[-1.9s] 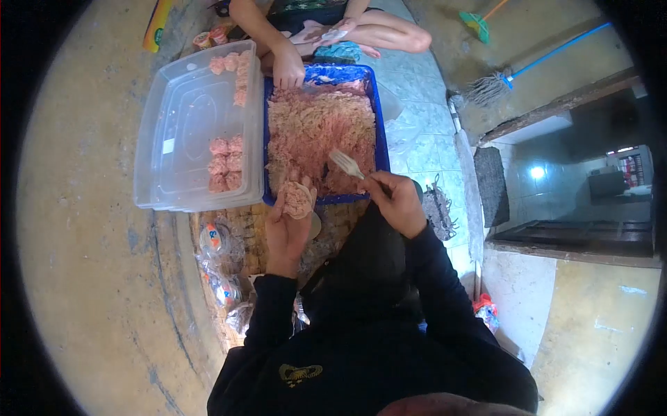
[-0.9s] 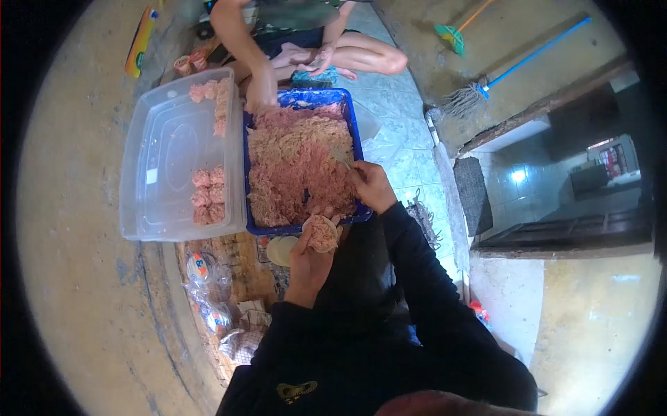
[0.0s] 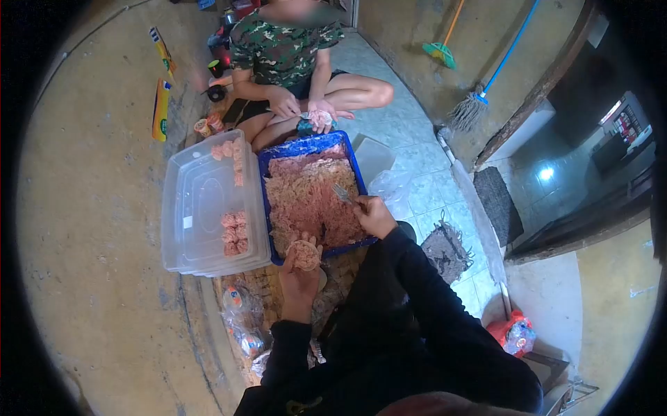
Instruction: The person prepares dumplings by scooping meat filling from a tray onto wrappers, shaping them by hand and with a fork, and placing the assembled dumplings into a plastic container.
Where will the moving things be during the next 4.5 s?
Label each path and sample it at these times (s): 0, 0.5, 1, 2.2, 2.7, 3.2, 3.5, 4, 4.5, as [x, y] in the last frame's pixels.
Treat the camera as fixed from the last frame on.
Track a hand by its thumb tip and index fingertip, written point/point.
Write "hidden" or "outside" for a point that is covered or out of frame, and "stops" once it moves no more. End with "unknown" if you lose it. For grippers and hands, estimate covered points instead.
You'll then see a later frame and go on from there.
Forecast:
metal fork: [346, 197] [364, 200] [347, 255] [351, 198] [338, 251] [321, 231] [279, 233] [292, 226] [329, 254]
meat-filled dumpling wrapper: [304, 256] [353, 258] [335, 253] [300, 256] [316, 260] [305, 259] [312, 263] [305, 254] [303, 252]
left hand: [291, 247]/[296, 232] [341, 250]/[346, 237] [318, 244]/[327, 225] [322, 263]/[310, 246] [347, 271]/[342, 238] [324, 262]/[315, 253] [327, 256]/[310, 242] [326, 258]/[308, 243] [339, 263]/[319, 245]
right hand: [355, 206]/[353, 204] [373, 211]/[373, 212] [362, 259]/[365, 262] [365, 209]/[363, 216] [346, 257]/[345, 264] [338, 243]/[338, 245] [292, 240]/[298, 239] [310, 235]/[311, 235] [343, 260]/[341, 264]

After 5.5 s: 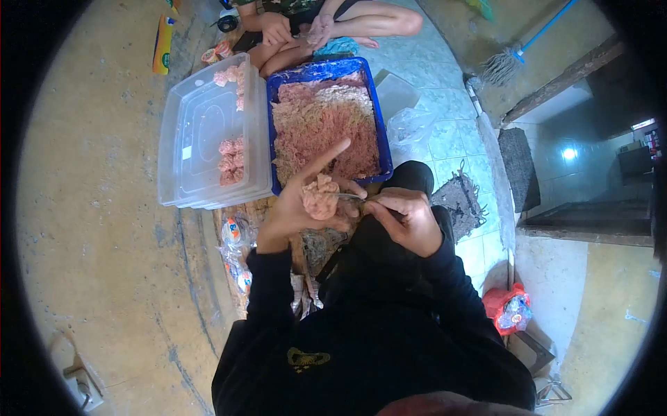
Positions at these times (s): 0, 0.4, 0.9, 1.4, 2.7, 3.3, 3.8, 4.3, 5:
metal fork: [351, 197] [345, 197] [356, 186] [352, 191] [366, 193] [379, 151] [388, 175] [348, 190] [338, 188]
meat-filled dumpling wrapper: [320, 198] [315, 181] [305, 184] [322, 193] [334, 184] [312, 180] [328, 171] [323, 186] [327, 191]
left hand: [348, 221]/[351, 168] [344, 197]/[333, 174] [338, 194]/[340, 177] [340, 198]/[334, 188] [353, 177]/[340, 169] [335, 176]/[324, 155] [349, 174]/[345, 159] [338, 191]/[329, 184] [352, 198]/[341, 188]
right hand: [373, 207]/[372, 203] [365, 207]/[365, 208] [374, 198]/[374, 198] [370, 194]/[379, 196] [380, 202]/[384, 211] [403, 173]/[393, 154] [410, 190]/[408, 180] [366, 196]/[373, 196] [358, 194]/[363, 193]

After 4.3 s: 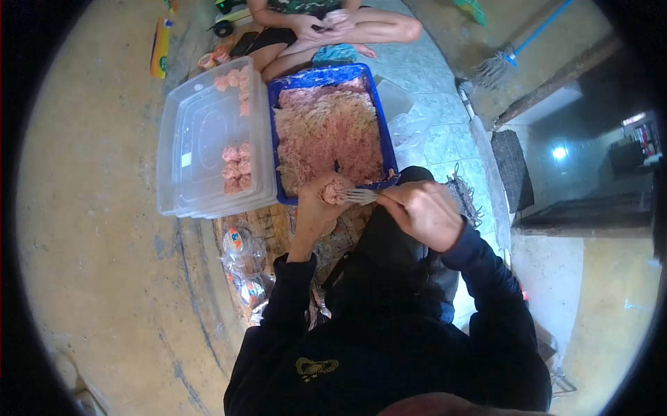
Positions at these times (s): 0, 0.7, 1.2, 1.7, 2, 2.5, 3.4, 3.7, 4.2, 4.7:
metal fork: [364, 196] [355, 194] [306, 153] [360, 127] [362, 122] [374, 182] [408, 183] [391, 203] [377, 212] [385, 196]
meat-filled dumpling wrapper: [335, 192] [340, 197] [308, 186] [310, 196] [310, 186] [336, 172] [339, 190] [368, 195] [355, 208] [343, 205]
left hand: [349, 197]/[340, 190] [365, 204]/[353, 194] [332, 187]/[324, 173] [331, 195]/[323, 192] [330, 188]/[321, 178] [350, 174]/[346, 157] [359, 195]/[349, 188] [394, 202]/[379, 197] [379, 219]/[364, 209] [380, 213]/[367, 197]
right hand: [383, 201]/[389, 202] [375, 199]/[380, 199] [335, 160]/[326, 147] [371, 133]/[369, 126] [374, 129]/[371, 122] [399, 195]/[391, 186] [429, 207]/[422, 190] [412, 220]/[416, 215] [406, 224]/[405, 219] [414, 212]/[413, 211]

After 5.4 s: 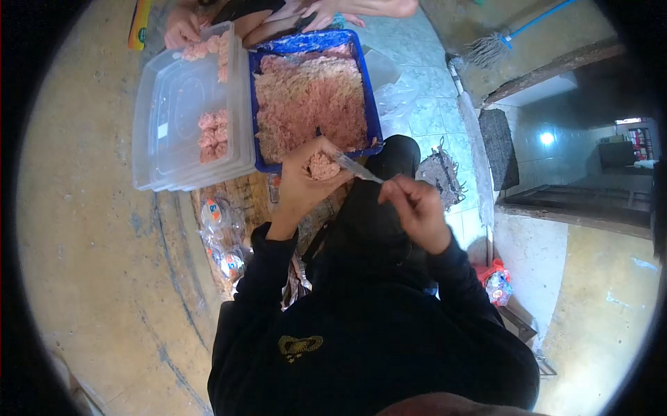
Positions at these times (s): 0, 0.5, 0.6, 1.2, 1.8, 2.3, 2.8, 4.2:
metal fork: [356, 168] [377, 192] [383, 195] [358, 183] [416, 154] [394, 177] [289, 114] hidden
meat-filled dumpling wrapper: [323, 166] [348, 189] [342, 193] [325, 182] [203, 150] [191, 160] stops
left hand: [358, 172]/[340, 163] [379, 213]/[361, 194] [373, 222]/[354, 202] [370, 204]/[351, 188] [211, 165]/[215, 140] [184, 173]/[196, 155] [302, 214]/[312, 195] [302, 193]/[303, 185]
right hand: [384, 187]/[387, 197] [408, 198]/[410, 205] [417, 202]/[422, 205] [394, 194]/[396, 195] [433, 173]/[427, 179] [413, 194]/[410, 191] [299, 112]/[306, 112] [266, 134]/[270, 126]

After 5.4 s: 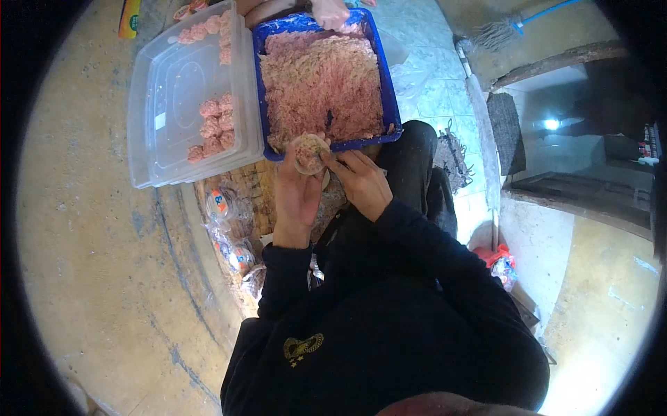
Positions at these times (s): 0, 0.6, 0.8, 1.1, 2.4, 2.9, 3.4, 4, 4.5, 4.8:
metal fork: [331, 156] [328, 124] [325, 90] hidden hidden [326, 131] [312, 137] [326, 158] [334, 153] [333, 162]
meat-filled dumpling wrapper: [308, 154] [289, 159] [292, 157] [291, 161] [278, 163] [293, 146] [298, 138] [305, 164] [296, 164] [304, 161]
left hand: [289, 147]/[308, 134] [280, 156]/[292, 146] [284, 154]/[296, 144] [303, 163]/[306, 154] [272, 164]/[276, 154] [270, 145]/[285, 131] [270, 139]/[295, 117] [326, 173]/[313, 156] [339, 183]/[324, 157] [354, 170]/[328, 138]
right hand: [341, 177]/[324, 152] [346, 132]/[340, 128] [337, 92]/[339, 93] [319, 111]/[320, 110] [314, 115]/[316, 113] [343, 135]/[345, 131] [336, 145]/[339, 144] [349, 166]/[353, 163] [357, 163]/[357, 161] [352, 171]/[351, 169]

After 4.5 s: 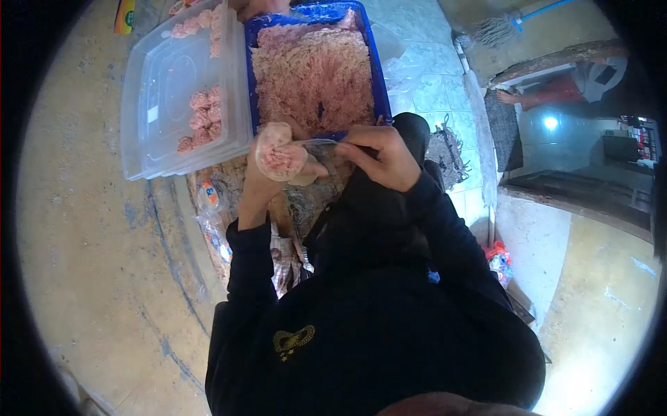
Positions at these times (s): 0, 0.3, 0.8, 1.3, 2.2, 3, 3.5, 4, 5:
metal fork: [318, 142] [316, 151] [310, 154] [328, 134] [331, 156] [311, 151] [329, 135] [336, 150] [348, 161]
meat-filled dumpling wrapper: [279, 153] [284, 149] [278, 151] [270, 143] [280, 157] [296, 147] [294, 149] [312, 147] [313, 161]
left hand: [324, 173]/[308, 146] [335, 158]/[309, 126] [332, 151]/[308, 132] [312, 155]/[309, 131] [313, 172]/[311, 155] [323, 151]/[319, 133] [326, 142]/[318, 132] [340, 157]/[331, 130] [353, 175]/[334, 166]
right hand: [341, 152]/[342, 151] [335, 160]/[335, 158] [333, 176]/[333, 174] [354, 146]/[357, 146] [355, 170]/[360, 168] [334, 159]/[346, 157] [360, 145]/[368, 150] [360, 156]/[372, 160] [373, 163]/[388, 164]

